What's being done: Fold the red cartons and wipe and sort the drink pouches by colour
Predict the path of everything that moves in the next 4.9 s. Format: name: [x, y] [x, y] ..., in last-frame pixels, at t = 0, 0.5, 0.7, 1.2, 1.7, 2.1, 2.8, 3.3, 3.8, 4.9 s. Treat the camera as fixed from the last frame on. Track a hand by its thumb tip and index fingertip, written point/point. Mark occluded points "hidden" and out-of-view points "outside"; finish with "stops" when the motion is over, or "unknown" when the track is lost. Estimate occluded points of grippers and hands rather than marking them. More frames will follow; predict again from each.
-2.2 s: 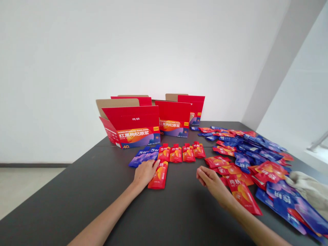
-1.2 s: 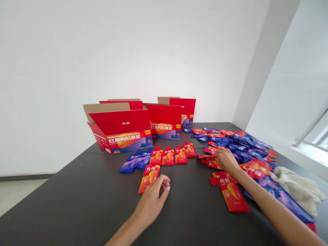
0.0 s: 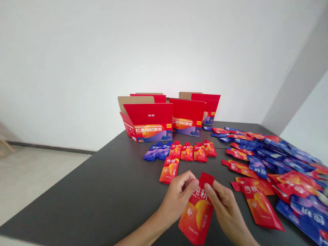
red drink pouch: [198, 210] [197, 208] [199, 205] [215, 196] [192, 178] [190, 178] [186, 172] stops
red drink pouch: [239, 167] [239, 167] [239, 167] [239, 167] [239, 167] [239, 167] [241, 163] [271, 169] hidden [206, 179]
left hand: [200, 182]/[195, 192] [197, 180]/[192, 196] [198, 179]/[194, 192] [211, 213]/[206, 218] [185, 189]/[185, 188] [184, 187]/[184, 185] [193, 187]/[192, 185] [200, 183]/[202, 180] unknown
right hand: [203, 187]/[203, 198] [205, 186]/[197, 192] [206, 185]/[197, 191] [218, 171]/[214, 179] [195, 165]/[196, 172] [194, 166]/[198, 169] [236, 164]/[237, 162] [235, 159]/[228, 163] [204, 178]/[196, 186] [204, 167]/[205, 172]

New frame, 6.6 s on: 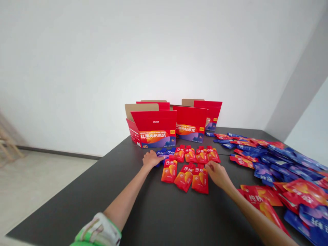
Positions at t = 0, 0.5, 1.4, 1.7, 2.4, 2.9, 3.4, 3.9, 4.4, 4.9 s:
red drink pouch: [200, 180] [200, 180] [200, 180] [200, 180] [200, 180] [200, 180] [205, 184] [191, 170] hidden hidden
blue drink pouch: [155, 159] [157, 159] [158, 163] [157, 161] [187, 162] [213, 168] [228, 168] [222, 173] [218, 172] [218, 172]
blue drink pouch: [168, 154] [168, 154] [169, 158] [168, 159] [201, 167] [225, 175] [233, 181] [232, 184] [229, 180] [229, 180]
left hand: [160, 156]/[156, 153] [160, 154]/[158, 152] [160, 157]/[160, 157] [159, 155]/[159, 155] [191, 155]/[191, 150] [212, 157]/[212, 158] [221, 174]/[218, 162] [209, 174]/[207, 163] [212, 177]/[211, 161] [213, 177]/[211, 163]
right hand: [206, 165]/[209, 171] [202, 164]/[205, 168] [170, 152]/[173, 148] [167, 149]/[170, 148] [198, 155]/[198, 159] [218, 159]/[216, 162] [225, 160]/[223, 162] [219, 163]/[218, 164] [213, 159]/[215, 155] [213, 156]/[213, 153]

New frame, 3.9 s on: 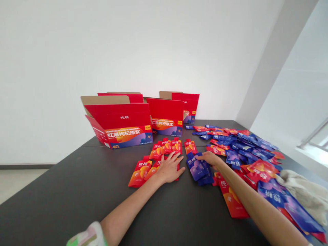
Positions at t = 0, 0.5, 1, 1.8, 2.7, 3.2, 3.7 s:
red drink pouch: [216, 150] [216, 150] [216, 150] [221, 148] [193, 193] [190, 191] [189, 188]
off-white wiping cloth: [304, 191] [304, 191] [304, 191] [304, 191] [304, 191] [322, 194] outside
left hand: [186, 168]/[185, 158] [188, 171]/[187, 156] [189, 171]/[188, 158] [180, 174]/[179, 159] [194, 176]/[199, 175] [188, 173]/[195, 173] [184, 168]/[196, 171]
right hand: [196, 155]/[196, 157] [191, 152]/[193, 148] [190, 150]/[191, 146] [214, 140]/[216, 139] [272, 161]/[270, 161] [310, 178]/[314, 182] [319, 177]/[314, 171]

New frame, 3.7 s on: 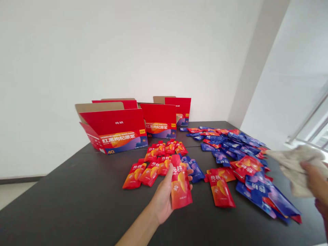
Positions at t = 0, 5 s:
red drink pouch: [180, 184] [133, 158]
red drink pouch: [221, 191] [219, 184]
off-white wiping cloth: [297, 167] [246, 207]
left hand: [176, 166]/[187, 168] [224, 189]/[211, 161]
right hand: [289, 165]/[287, 160] [250, 197]/[240, 190]

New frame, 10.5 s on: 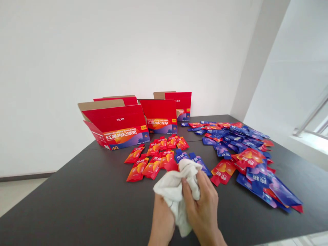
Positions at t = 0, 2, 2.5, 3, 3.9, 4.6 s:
red drink pouch: [172, 166] [123, 158] stops
blue drink pouch: [181, 158] [181, 158] [187, 164] [187, 160] [180, 159] [178, 160]
blue drink pouch: [199, 163] [199, 163] [199, 163] [199, 163] [192, 157] [191, 157]
off-white wiping cloth: [178, 189] hidden hidden hidden [291, 180] [291, 180]
left hand: [183, 178]/[180, 173] [129, 148]/[127, 147] [193, 160]/[197, 154] [196, 175]/[198, 159] [188, 171]/[187, 152] [179, 177]/[180, 161]

